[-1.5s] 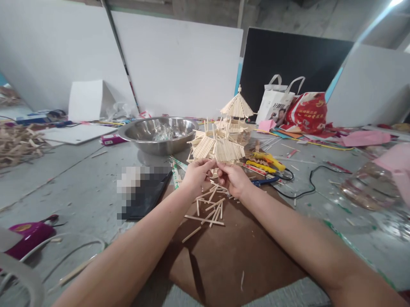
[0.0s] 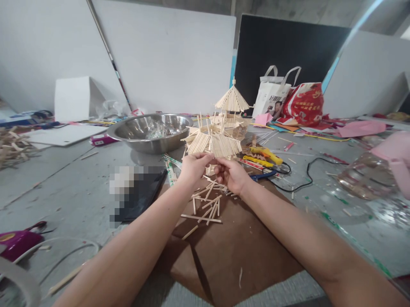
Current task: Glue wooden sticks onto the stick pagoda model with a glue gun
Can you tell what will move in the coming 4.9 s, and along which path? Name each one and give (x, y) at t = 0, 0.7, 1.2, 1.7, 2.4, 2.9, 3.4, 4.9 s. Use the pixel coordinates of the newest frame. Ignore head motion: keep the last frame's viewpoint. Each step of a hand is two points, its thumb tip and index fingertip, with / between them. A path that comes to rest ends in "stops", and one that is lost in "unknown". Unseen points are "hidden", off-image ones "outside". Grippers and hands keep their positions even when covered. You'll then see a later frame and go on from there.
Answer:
blue cutting pliers: (260, 177) (260, 177) (260, 177) (260, 177) (260, 177) (260, 177) (254, 194) (247, 185)
thin wooden stick: (211, 149) (210, 149) (210, 149) (211, 158) (196, 186) (205, 186) (210, 188) (211, 183)
left hand: (214, 154)/(212, 160) (214, 154)/(211, 161) (214, 154)/(211, 160) (215, 167)/(212, 173) (194, 189)/(195, 190) (201, 191)/(204, 190) (210, 196)/(208, 202) (209, 191)/(211, 192)
right hand: (217, 159)/(212, 163) (217, 159)/(211, 163) (218, 160)/(211, 163) (214, 159)/(215, 168) (239, 171)/(239, 169) (252, 175)/(258, 181) (252, 192)/(261, 196) (257, 194)/(258, 192)

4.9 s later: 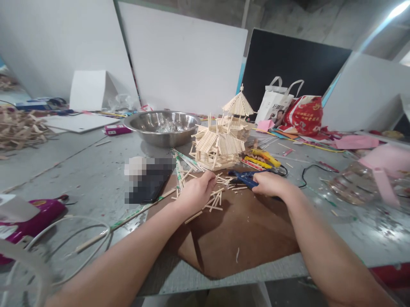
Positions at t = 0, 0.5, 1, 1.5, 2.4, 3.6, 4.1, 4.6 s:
blue cutting pliers: (247, 180) (245, 161) (222, 170) (225, 181) (226, 176) (225, 177) (225, 176) (232, 175)
thin wooden stick: (216, 175) (203, 162) (205, 167) (210, 173) (213, 173) (214, 175) (214, 174) (211, 168)
left hand: (214, 181)/(215, 183) (204, 168)/(206, 170) (208, 169)/(208, 174) (213, 173)/(211, 180) (208, 176)/(213, 177) (210, 176)/(213, 181) (210, 176)/(211, 183) (210, 170)/(206, 179)
right hand: (255, 190)/(256, 188) (256, 176)/(254, 169) (224, 193)/(223, 190) (220, 209)/(213, 193) (232, 187)/(227, 169) (231, 189)/(227, 179) (230, 188)/(229, 183) (236, 184)/(235, 175)

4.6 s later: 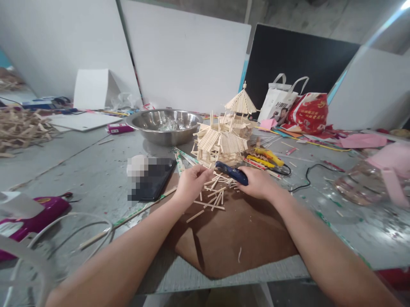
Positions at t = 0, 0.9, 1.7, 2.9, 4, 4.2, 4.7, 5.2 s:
blue cutting pliers: (234, 174) (240, 189) stops
yellow hot glue gun: (269, 156) (264, 152) (273, 124) (258, 136) (244, 142) (244, 141) (246, 143) (247, 144)
thin wooden stick: (213, 167) (217, 153) stops
left hand: (212, 169)/(208, 178) (218, 161)/(216, 168) (217, 162)/(215, 169) (218, 164)/(216, 170) (219, 163)/(217, 170) (219, 163)/(217, 170) (219, 163)/(217, 170) (220, 159)/(217, 166)
right hand: (238, 183)/(237, 174) (265, 154)/(267, 158) (268, 132)/(269, 133) (252, 151)/(251, 149) (241, 156)/(241, 155) (241, 156)/(242, 155) (243, 157)/(243, 155) (245, 158)/(244, 155)

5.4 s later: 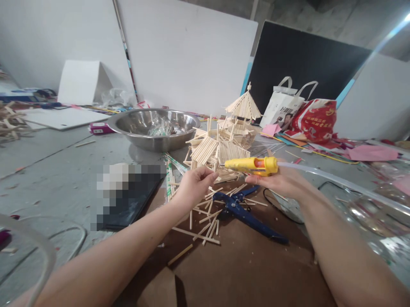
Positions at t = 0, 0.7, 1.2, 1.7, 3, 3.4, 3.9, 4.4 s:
yellow hot glue gun: (254, 165) (259, 159) (259, 160) (256, 161) (258, 159) (256, 160) (254, 161) (272, 146)
thin wooden stick: (216, 163) (220, 156) (220, 155) stops
left hand: (217, 176)/(213, 183) (221, 171)/(216, 180) (222, 168)/(217, 178) (224, 167)/(218, 178) (222, 171)/(216, 177) (220, 170)/(215, 176) (220, 170)/(215, 177) (216, 171)/(212, 177)
right hand: (248, 178)/(244, 172) (251, 173)/(247, 165) (250, 172)/(247, 166) (247, 173)/(249, 171) (250, 173)/(248, 166) (251, 175)/(249, 170) (248, 174)/(246, 171) (261, 153)/(260, 155)

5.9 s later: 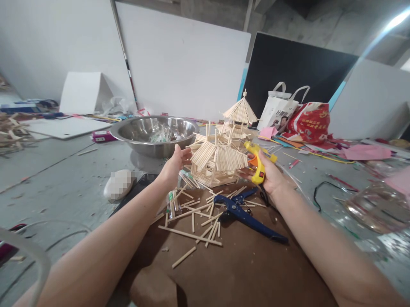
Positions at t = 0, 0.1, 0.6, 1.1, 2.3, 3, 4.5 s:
yellow hot glue gun: (258, 162) (258, 162) (261, 160) (263, 159) (264, 159) (268, 157) (277, 151)
left hand: (177, 146)/(192, 149) (176, 145)/(191, 150) (175, 146)/(193, 153) (184, 159)/(188, 160) (192, 186)/(190, 185) (195, 190)/(200, 190) (197, 189)/(195, 195)
right hand: (259, 151)/(252, 156) (260, 151)/(252, 157) (265, 153)/(254, 157) (267, 152)/(257, 156) (268, 151)/(259, 156) (272, 150)/(262, 154) (285, 143)/(272, 150)

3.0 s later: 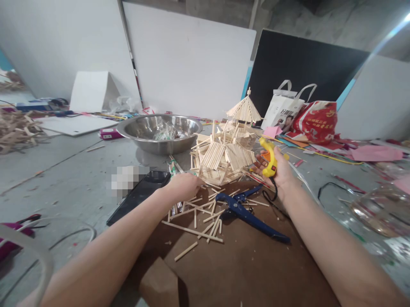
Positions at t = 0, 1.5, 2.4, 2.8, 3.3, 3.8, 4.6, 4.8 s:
yellow hot glue gun: (270, 156) (280, 150) (281, 148) (279, 149) (279, 149) (277, 149) (280, 145) (277, 143)
thin wooden stick: hidden (201, 184) (221, 171) (220, 166) (220, 162) stops
left hand: (197, 187)/(202, 187) (199, 186)/(197, 191) (220, 180)/(219, 183) (220, 177)/(217, 180) (218, 174)/(219, 176) (218, 176)/(223, 177) stops
right hand: (275, 148)/(265, 153) (289, 141)/(275, 148) (287, 140)/(274, 147) (287, 140)/(274, 147) (285, 141)/(272, 147) (283, 143)/(271, 148) (280, 142)/(271, 147) (271, 146)/(268, 146)

